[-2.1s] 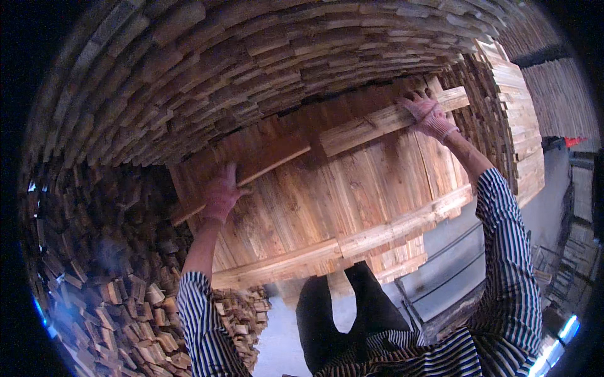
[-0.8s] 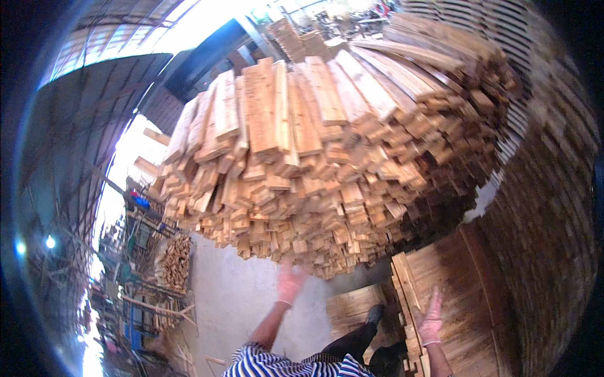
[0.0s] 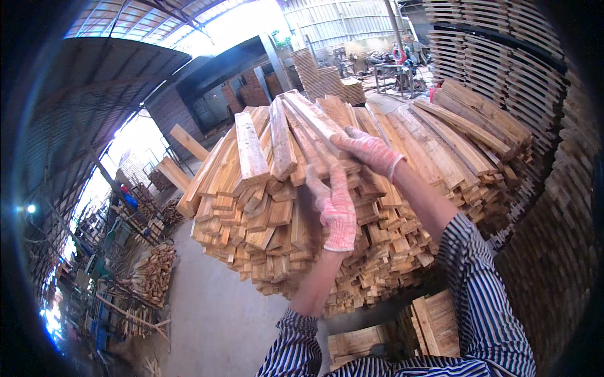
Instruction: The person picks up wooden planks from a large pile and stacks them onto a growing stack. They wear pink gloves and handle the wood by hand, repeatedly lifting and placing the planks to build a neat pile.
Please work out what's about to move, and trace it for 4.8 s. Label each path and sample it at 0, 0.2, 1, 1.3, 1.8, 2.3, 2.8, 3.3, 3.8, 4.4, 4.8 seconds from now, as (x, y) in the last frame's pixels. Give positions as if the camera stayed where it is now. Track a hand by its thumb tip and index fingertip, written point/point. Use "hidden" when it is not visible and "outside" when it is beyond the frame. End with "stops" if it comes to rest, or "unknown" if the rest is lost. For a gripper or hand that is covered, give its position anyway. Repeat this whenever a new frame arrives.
bundle of wooden planks: (316, 132) (326, 134) (335, 174) (332, 181) (360, 239) (449, 257) (474, 328) (468, 334) (461, 362) (453, 354) (445, 339)
left hand: (336, 170)/(309, 171) (328, 165)/(329, 163) (318, 238)/(348, 233) (275, 219)/(318, 211) (335, 240)/(356, 236) (430, 314)/(437, 289) (471, 318)/(472, 323) (462, 346)/(464, 339) (457, 329)/(454, 330) (448, 312)/(446, 291) (444, 302)/(445, 284)
right hand: (337, 141)/(345, 130) (356, 125)/(354, 135) (365, 201)/(354, 199) (359, 201)/(351, 202) (397, 261)/(390, 231) (452, 322)/(480, 277) (470, 343)/(495, 322) (488, 354)/(485, 346) outside (454, 327)/(468, 333) (451, 331)/(467, 335)

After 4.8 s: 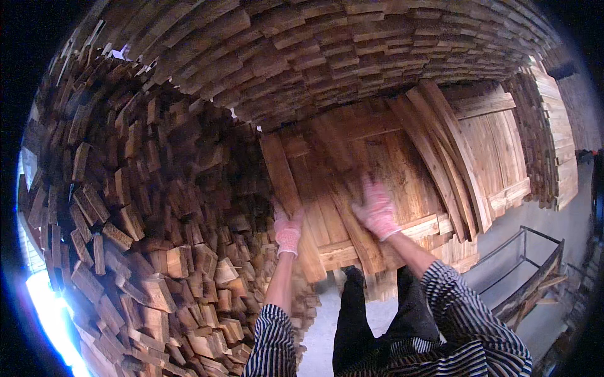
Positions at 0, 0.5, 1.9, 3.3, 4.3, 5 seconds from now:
bundle of wooden planks: (363, 193) (340, 196) (407, 180) (408, 175) (342, 184) (342, 184)
left hand: (301, 208)/(273, 199) (301, 205)/(282, 192) (326, 272)/(323, 235) (290, 202)/(289, 199) (289, 206)/(292, 205) (312, 323)/(294, 302)
right hand: (354, 204)/(368, 173) (329, 206)/(342, 183) (408, 174)/(417, 149) (425, 167)/(424, 144) (389, 175)/(400, 157) outside/(120, 368)

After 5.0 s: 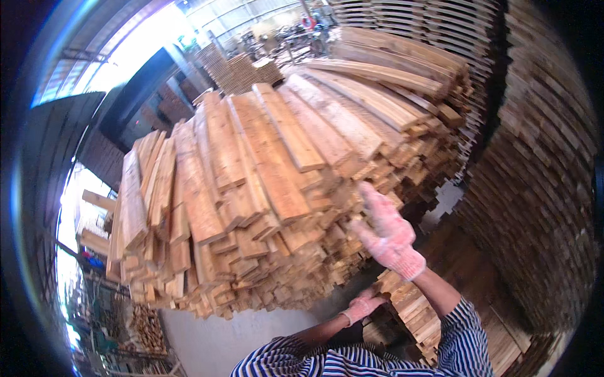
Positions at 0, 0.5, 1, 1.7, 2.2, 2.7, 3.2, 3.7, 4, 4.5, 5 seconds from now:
small bundle of wooden planks: (210, 170) (216, 172) (201, 173) (282, 232) (362, 210) (436, 254) (449, 288) (437, 300) (448, 307) (450, 309) (455, 324)
left hand: (388, 301)/(383, 286) (248, 268)/(225, 255) (197, 189)/(203, 180) (281, 256)/(326, 245) (367, 237)/(378, 218) (436, 294)/(438, 280) (462, 280)/(463, 273) (462, 283)/(456, 292) (472, 291)/(466, 300) (477, 294)/(474, 304) (451, 333)/(454, 315)
right hand: (356, 226)/(367, 185) (219, 176)/(235, 140) (203, 180)/(220, 151) (340, 298)/(322, 232) (420, 325)/(441, 269) (444, 308)/(470, 286) (450, 313)/(463, 309) (463, 317)/(471, 316) (468, 328)/(478, 325) (464, 323)/(477, 318) (478, 329)/(489, 328)

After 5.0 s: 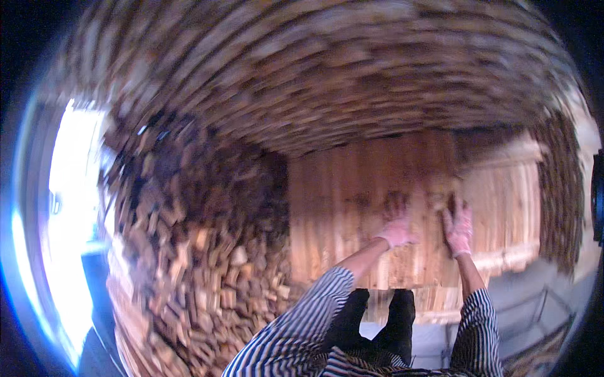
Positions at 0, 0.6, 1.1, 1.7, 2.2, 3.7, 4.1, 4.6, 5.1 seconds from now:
small bundle of wooden planks: (429, 212) (408, 201) stops
bundle of pale wooden planks: hidden (136, 309) (136, 309) (136, 311) (146, 303) (307, 212) (402, 242) (436, 227) (443, 218)
left hand: (416, 244)/(407, 218) (301, 300)/(303, 283) (169, 363)/(164, 361) (145, 330)/(147, 332) (153, 330)/(162, 314) (315, 261)/(322, 243) (390, 217)/(400, 217) (432, 204)/(439, 206) (435, 190)/(440, 196)
right hand: (444, 211)/(458, 193) (299, 248)/(294, 218) (156, 330)/(142, 305) (140, 323)/(135, 309) (148, 305)/(148, 290) (316, 280)/(334, 241) (433, 242)/(455, 219) (447, 229)/(460, 208) (476, 198)/(486, 184)

